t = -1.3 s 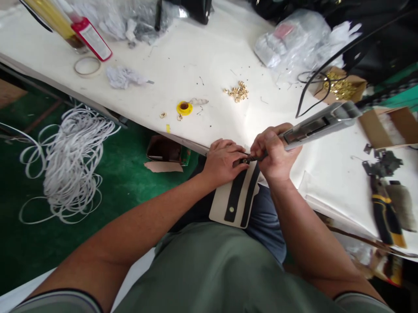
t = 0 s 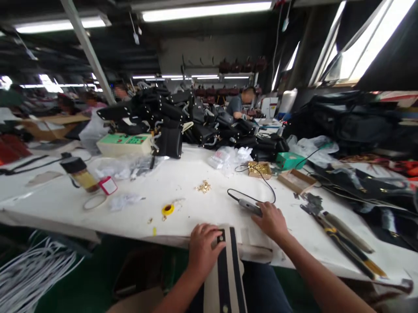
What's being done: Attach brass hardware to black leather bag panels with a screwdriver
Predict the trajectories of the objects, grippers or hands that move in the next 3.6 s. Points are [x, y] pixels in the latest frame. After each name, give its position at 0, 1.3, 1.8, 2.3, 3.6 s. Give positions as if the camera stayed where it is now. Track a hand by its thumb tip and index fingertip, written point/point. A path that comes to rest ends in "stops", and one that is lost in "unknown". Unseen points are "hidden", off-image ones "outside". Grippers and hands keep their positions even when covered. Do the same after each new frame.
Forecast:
grey electric screwdriver: [253, 209] [261, 219] stops
black leather bag panel with striped beige back: [224, 270] [228, 269] [233, 282] [235, 281] [373, 213]
left hand: [222, 243]/[223, 236] [221, 259]/[226, 273] [225, 256]/[225, 277] [227, 257]/[232, 274] [247, 276]/[244, 274]
right hand: [255, 216]/[256, 207] [230, 265]/[233, 260] [238, 268]/[237, 260] [241, 267]/[240, 261] [403, 219]/[389, 219]

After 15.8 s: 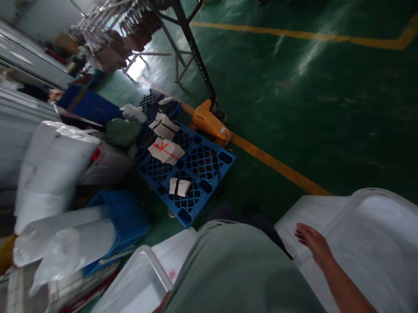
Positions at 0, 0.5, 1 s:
right hand: [298, 224]/[299, 225] [328, 165]/[330, 169] [315, 138]/[320, 141]

